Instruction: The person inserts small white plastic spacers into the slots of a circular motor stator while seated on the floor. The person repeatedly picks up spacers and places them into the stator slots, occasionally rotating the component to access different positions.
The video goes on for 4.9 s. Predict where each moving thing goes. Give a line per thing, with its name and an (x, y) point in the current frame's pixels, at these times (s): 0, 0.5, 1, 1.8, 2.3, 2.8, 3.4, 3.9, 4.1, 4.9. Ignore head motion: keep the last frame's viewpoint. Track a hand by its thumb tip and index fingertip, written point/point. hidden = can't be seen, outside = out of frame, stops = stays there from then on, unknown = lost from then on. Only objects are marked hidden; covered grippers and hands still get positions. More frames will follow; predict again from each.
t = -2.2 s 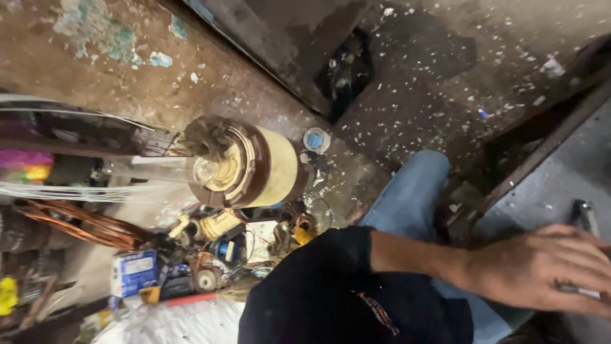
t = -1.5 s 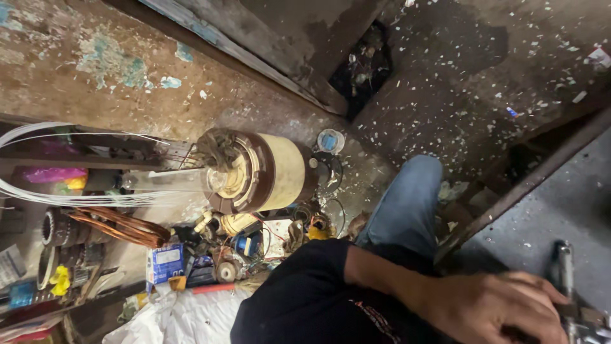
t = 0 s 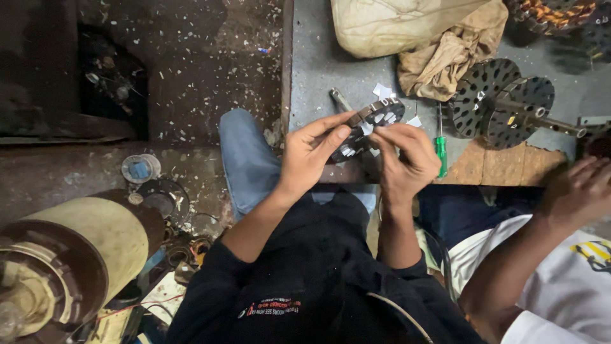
black slotted stator with shaft: (368, 129) (350, 121) (358, 120) (370, 112) (370, 112) (360, 119) (363, 117) (348, 117) (352, 121) (369, 116)
small white plastic spacer: (413, 122) (413, 122) (422, 115) (392, 144) (368, 152) (361, 116) (356, 118) hidden hidden hidden
small white plastic spacer: hidden hidden hidden hidden hidden hidden hidden (393, 74) (389, 77) (378, 156)
left hand: (344, 131)/(351, 114) (336, 121)/(336, 99) (360, 115)/(345, 94) (382, 150)/(380, 140) (362, 148)/(359, 139) (347, 115)/(350, 100) (348, 117)/(349, 100) (337, 112)/(332, 93) (350, 116)/(343, 96) (366, 151)/(362, 135)
right hand: (372, 130)/(383, 123) (438, 117)/(443, 107) (407, 123)/(420, 110) (388, 154)/(393, 144) (366, 161)/(378, 145) (364, 120)/(372, 114) (366, 121)/(373, 114) (401, 100)/(410, 87) (394, 109)/(388, 80) (391, 152)/(406, 138)

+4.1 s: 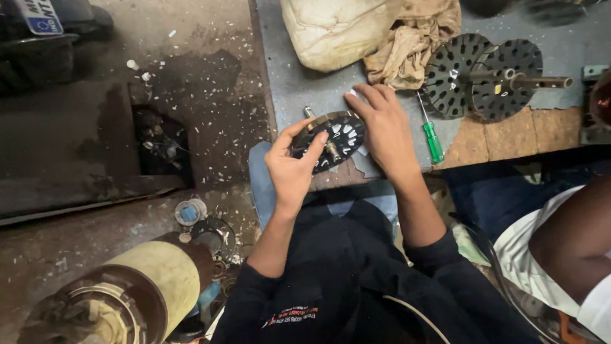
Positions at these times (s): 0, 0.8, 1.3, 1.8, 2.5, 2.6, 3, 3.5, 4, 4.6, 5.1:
black slotted stator with shaft: (327, 140) (329, 135) (329, 135) (329, 135) (335, 135) (335, 133) (338, 132) (334, 130) (329, 143) outside hidden
small white plastic spacer: (351, 93) (354, 166) (348, 174) (350, 151) (328, 137) (325, 136) (326, 132) hidden hidden hidden hidden
left hand: (324, 136)/(313, 121) (338, 165)/(327, 153) (344, 178)/(338, 171) (327, 157)/(320, 144) (317, 132)/(313, 120) (314, 131)/(313, 118) (318, 132)/(315, 119) (328, 134)/(316, 115) (299, 136)/(304, 125) (538, 342)/(549, 336) (504, 336)/(512, 325)
right hand: (366, 119)/(351, 96) (372, 158)/(380, 143) (357, 178)/(355, 167) (351, 155)/(357, 142) (333, 141)/(342, 126) (332, 139)/(339, 130) (333, 136)/(338, 128) (340, 140)/(343, 135) (382, 164)/(388, 159) (472, 302)/(486, 295) (465, 303)/(463, 302)

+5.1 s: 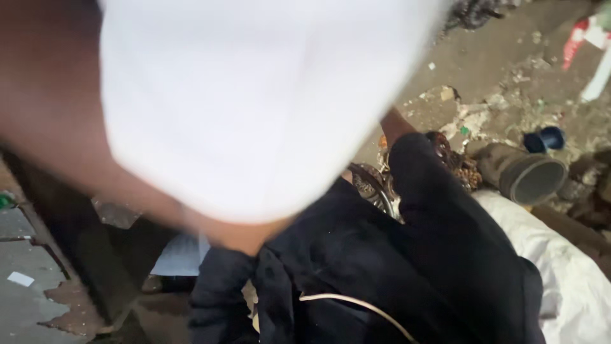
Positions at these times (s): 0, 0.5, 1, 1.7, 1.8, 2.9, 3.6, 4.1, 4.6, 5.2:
left hand: (337, 115)/(333, 96) (314, 126)/(313, 108) (322, 140)/(327, 123) outside outside outside outside outside outside outside
right hand: (344, 86)/(346, 83) (347, 96)/(350, 99) (340, 99)/(342, 104) unknown

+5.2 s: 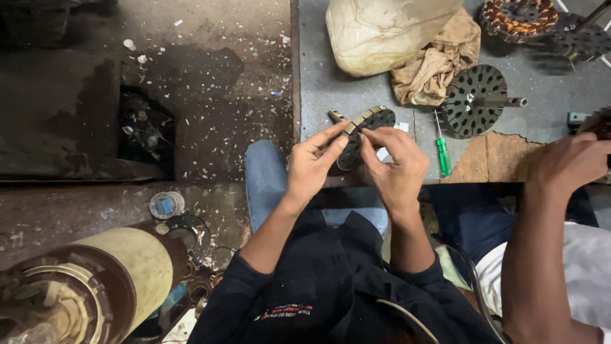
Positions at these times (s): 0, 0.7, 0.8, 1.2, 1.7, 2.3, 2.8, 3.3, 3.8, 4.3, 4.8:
black slotted stator with shaft: (364, 137) (362, 135) (363, 136) (347, 140) (352, 139) (354, 141) (354, 141) (354, 141) (354, 141) (354, 141) (349, 147)
small white plastic spacer: (361, 133) (361, 132) (359, 130) (346, 130) (353, 128) (355, 131) (355, 131) (355, 131) (355, 131) (355, 131) (353, 139)
small white plastic spacer: hidden hidden hidden (397, 125) (402, 126) (408, 133) (380, 160) (353, 175) (353, 175) (371, 179) (347, 153)
left hand: (342, 141)/(347, 123) (340, 140)/(343, 122) (341, 140)/(343, 122) (334, 133)/(333, 116) (349, 132)/(340, 113) (348, 141)/(333, 123) (372, 163)/(373, 155) (352, 174)/(348, 172) (351, 179)/(346, 175) (357, 172)/(358, 167) (331, 147)/(337, 134)
right hand: (363, 138)/(369, 130) (363, 138)/(372, 126) (360, 137)/(368, 128) (399, 140)/(403, 132) (396, 139)/(405, 129) (406, 140)/(415, 128) (382, 167)/(391, 156) (361, 178)/(360, 168) (362, 183)/(360, 173) (378, 177)/(382, 170) (351, 157)/(357, 151)

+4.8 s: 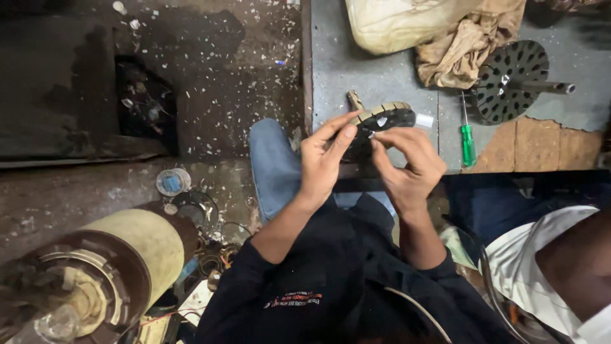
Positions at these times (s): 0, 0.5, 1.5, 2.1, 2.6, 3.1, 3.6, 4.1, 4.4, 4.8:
black slotted stator with shaft: (376, 130) (377, 129) (378, 129) (401, 123) (401, 123) (399, 126) (390, 125) (390, 125) (389, 121) (381, 121)
small white plastic spacer: (382, 121) (386, 120) (388, 117) (416, 110) (416, 110) (414, 110) (408, 108) (409, 107) (407, 106) (404, 110)
small white plastic spacer: (372, 136) (374, 129) (374, 123) (404, 114) (404, 114) (403, 116) (397, 113) (398, 111) (395, 108) (394, 107)
small white plastic spacer: (424, 120) (424, 120) hidden (425, 165) (406, 161) (412, 130) (391, 127) (391, 124) (385, 118) (388, 114)
small white plastic spacer: (430, 146) (430, 146) (430, 146) (430, 146) (430, 146) (430, 146) (430, 146) (430, 146) (430, 146) (490, 110)
left hand: (353, 129)/(360, 114) (356, 128)/(361, 114) (371, 126)/(358, 109) (409, 166)/(409, 156) (390, 159)/(387, 156) (376, 136)/(371, 119) (371, 134)/(370, 115) (373, 132)/(371, 112) (371, 125)/(366, 105) (382, 115)/(368, 98)
right hand: (376, 140)/(384, 134) (372, 136)/(386, 123) (412, 166)/(416, 143) (418, 166)/(426, 158) (401, 163)/(404, 152) (404, 133)/(415, 123) (389, 134)/(395, 122) (392, 130)/(399, 122) (425, 126)/(433, 117) (456, 123)/(459, 109)

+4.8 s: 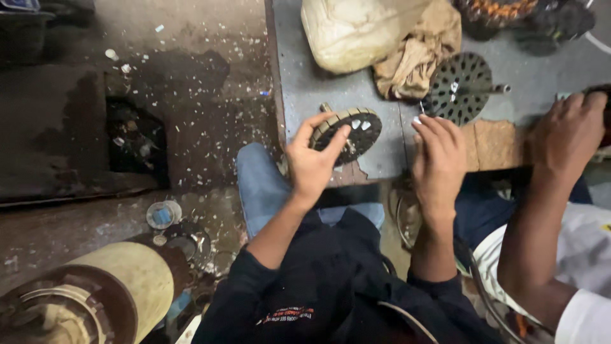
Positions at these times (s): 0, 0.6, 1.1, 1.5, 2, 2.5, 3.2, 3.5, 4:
black slotted stator with shaft: (345, 137) (343, 137) (358, 170) (342, 171) (378, 198) (378, 129) (390, 131) stops
small white plastic spacer: (366, 125) hidden hidden hidden hidden hidden (411, 119) stops
small white plastic spacer: (355, 123) hidden hidden hidden hidden hidden (402, 117) stops
small white plastic spacer: (345, 129) hidden hidden hidden hidden hidden (388, 121) stops
left hand: (347, 131)/(334, 116) (352, 140)/(340, 124) (363, 189)/(368, 169) (344, 192)/(351, 176) (386, 208)/(377, 182) (386, 134)/(373, 118) (388, 123)/(375, 105) stops
right hand: (414, 136)/(414, 123) outside (128, 51)/(129, 46) (123, 76)/(121, 69) (170, 75)/(161, 65) (396, 88)/(382, 69) (440, 134)/(439, 114) (454, 125)/(448, 113) (443, 120)/(454, 111)

